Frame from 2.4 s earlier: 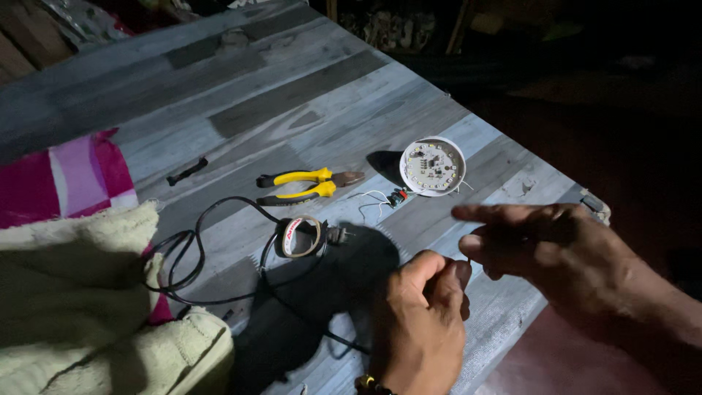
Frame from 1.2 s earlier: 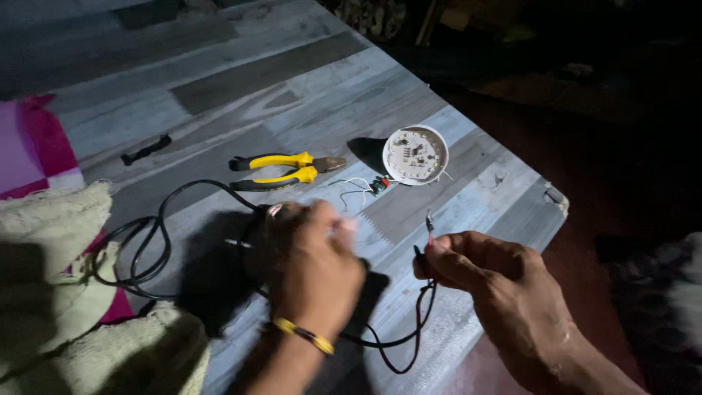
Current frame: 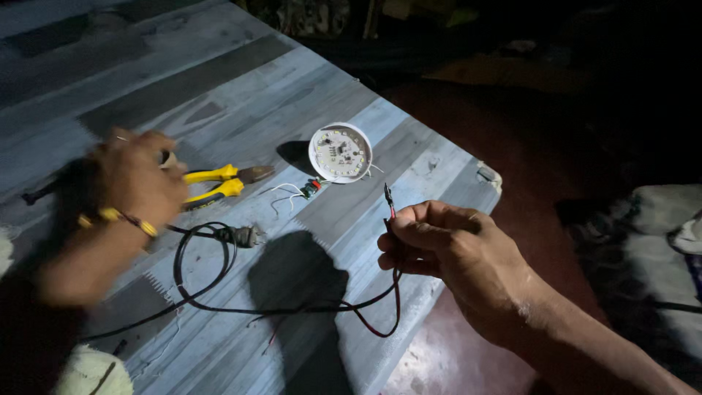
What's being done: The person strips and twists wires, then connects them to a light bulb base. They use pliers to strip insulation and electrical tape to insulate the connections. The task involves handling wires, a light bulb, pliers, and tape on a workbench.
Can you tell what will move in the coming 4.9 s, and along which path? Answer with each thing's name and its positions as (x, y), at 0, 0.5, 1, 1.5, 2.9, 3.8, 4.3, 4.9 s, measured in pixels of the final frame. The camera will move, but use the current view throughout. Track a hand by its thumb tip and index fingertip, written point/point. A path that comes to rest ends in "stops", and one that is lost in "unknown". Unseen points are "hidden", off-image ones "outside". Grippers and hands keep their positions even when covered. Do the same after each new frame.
roll of tape: (167, 160) (192, 155) stops
white LED bulb with circuit board: (340, 153) (340, 153) (397, 176) (419, 174) (348, 163) stops
black power cord with red wire end: (274, 312) (373, 316) (410, 290) (390, 245) (328, 238) (294, 252) (309, 299) (232, 260)
left hand: (181, 172)/(179, 156) (328, 210)/(301, 188) (351, 205)/(356, 210) (381, 187)/(379, 189) (375, 269)/(347, 211) (276, 263)/(265, 269) (297, 303)/(293, 305) (156, 277)/(164, 283)
right hand: (396, 207)/(396, 234) (428, 222)/(427, 239) (453, 198)/(439, 206) (477, 149)/(452, 176) (505, 111)/(478, 119) (455, 156)/(440, 143) (334, 264)/(324, 273) (461, 183)/(465, 217)

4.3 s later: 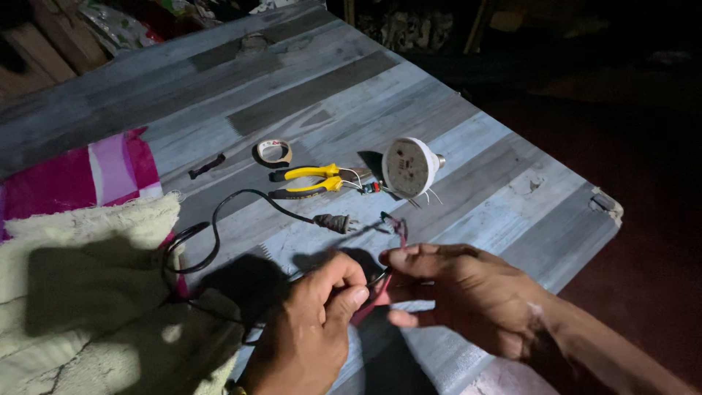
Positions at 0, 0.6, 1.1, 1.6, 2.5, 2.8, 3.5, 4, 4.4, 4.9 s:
black power cord with red wire end: (373, 287) (308, 245) (293, 252) (237, 256) (342, 215) (363, 227) (381, 247) (391, 247) (404, 270) (423, 270)
left hand: (362, 290)/(358, 292) (248, 252)/(253, 258) (234, 268)/(228, 272) (380, 267)/(378, 204) (354, 180)/(356, 169) (347, 171)/(366, 168) (392, 207)/(379, 201) (389, 182)/(401, 189) (398, 181)/(406, 193) (413, 182)/(420, 197)
right hand: (400, 256)/(386, 267) (533, 192)/(536, 227) (571, 179)/(572, 210) (489, 239)/(481, 254) (430, 375)/(427, 377) (504, 361)/(461, 340) (539, 376)/(463, 341) (510, 370)/(464, 338) (467, 236)/(444, 222) (433, 209)/(424, 214)

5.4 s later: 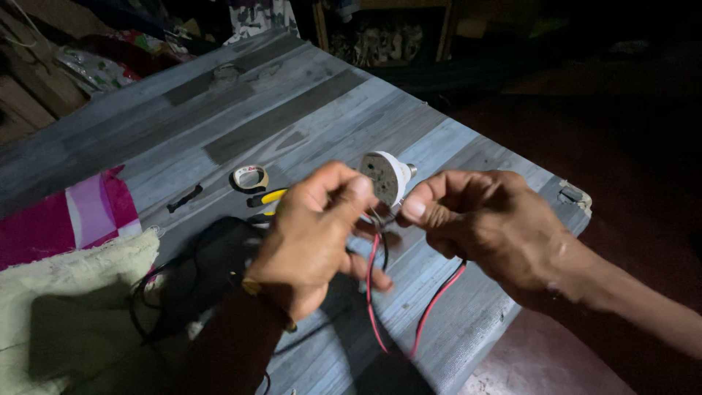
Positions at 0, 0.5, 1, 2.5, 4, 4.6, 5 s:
black power cord with red wire end: (383, 252) (406, 245) (375, 251) (368, 269) (194, 273) stops
left hand: (366, 184)/(379, 203) (346, 171)/(355, 182) (340, 168)/(356, 172) (383, 209)/(386, 214) (236, 298)/(233, 300) (376, 295)/(383, 308) (357, 278)/(383, 315)
right hand: (407, 205)/(415, 225) (448, 204)/(438, 225) (427, 231)/(402, 225) (411, 234)/(404, 237) (480, 251)/(433, 310) (426, 270)/(412, 263) (419, 253)/(396, 240)

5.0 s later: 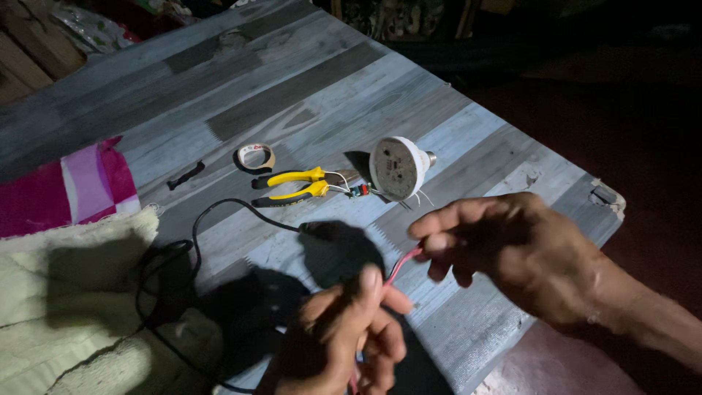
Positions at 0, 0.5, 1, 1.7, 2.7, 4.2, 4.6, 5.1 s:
white LED bulb with circuit board: (399, 168) (399, 168) (399, 168) (446, 155) (433, 183) (441, 192) (440, 194) (447, 195)
left hand: (374, 275)/(399, 315) (377, 267)/(389, 284) (340, 252)/(355, 264) (330, 282)/(341, 278) (402, 217)/(402, 211) (430, 246)/(431, 248) (435, 244)/(438, 248) (439, 214)/(439, 220)
right hand: (446, 255)/(420, 238) (422, 288)/(404, 257) (435, 228)/(426, 221) (480, 176)/(482, 170) (427, 241)/(429, 245) (457, 255)/(460, 232) (452, 251)/(455, 225) (475, 213)/(477, 198)

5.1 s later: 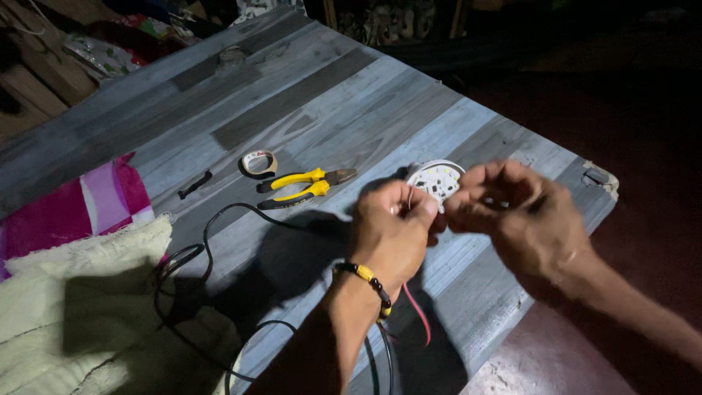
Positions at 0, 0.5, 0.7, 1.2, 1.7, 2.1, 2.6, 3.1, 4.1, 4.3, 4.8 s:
white LED bulb with circuit board: (437, 182) (436, 234) (432, 246) (436, 251) (438, 250) (439, 240) (423, 265) (442, 230) (437, 236) (434, 234) (443, 239)
left hand: (434, 204)/(435, 209) (433, 170)/(437, 179) (431, 180)/(438, 189) (441, 203)/(448, 201) (453, 212)/(449, 216) (443, 205)/(446, 216) (450, 211)/(450, 220) (446, 219)/(448, 229) (440, 222)/(439, 234) (440, 221)/(437, 238) (454, 224)/(453, 239)
right hand: (467, 199)/(468, 185) (466, 164)/(478, 154) (468, 188)/(475, 180) (475, 209)/(462, 218) (469, 211)/(471, 223) (469, 238)/(461, 212) (479, 225)/(484, 235) (481, 238)/(471, 222) (487, 244)/(476, 234) (470, 266)/(459, 217) (482, 242)/(479, 248)

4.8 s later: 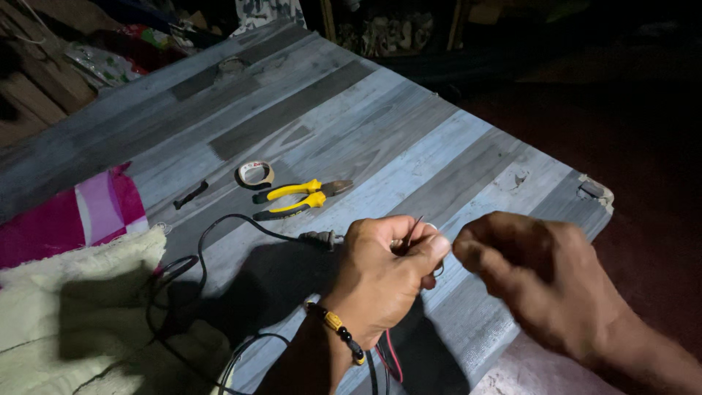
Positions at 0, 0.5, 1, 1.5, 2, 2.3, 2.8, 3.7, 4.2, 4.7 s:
white LED bulb with circuit board: (435, 252) (431, 237) (428, 236) (425, 235) (423, 231) (421, 236) (417, 228) (412, 225) stops
left hand: (447, 238)/(445, 253) (449, 243)/(446, 261) (458, 243)/(456, 260) (440, 243)/(441, 261) (456, 258)/(449, 273) (447, 259)/(446, 273) (464, 263)/(458, 270) (469, 266)/(462, 274) (454, 258)/(446, 273) (457, 266)/(454, 275)
right hand: (475, 255)/(472, 261) (462, 289)/(470, 244) (474, 238)/(464, 249) (473, 291)/(461, 244) (469, 242)/(466, 286) (469, 285)/(481, 254) (491, 256)/(479, 294) (489, 250)/(495, 283) (481, 279)/(476, 245) (481, 270)/(483, 281)

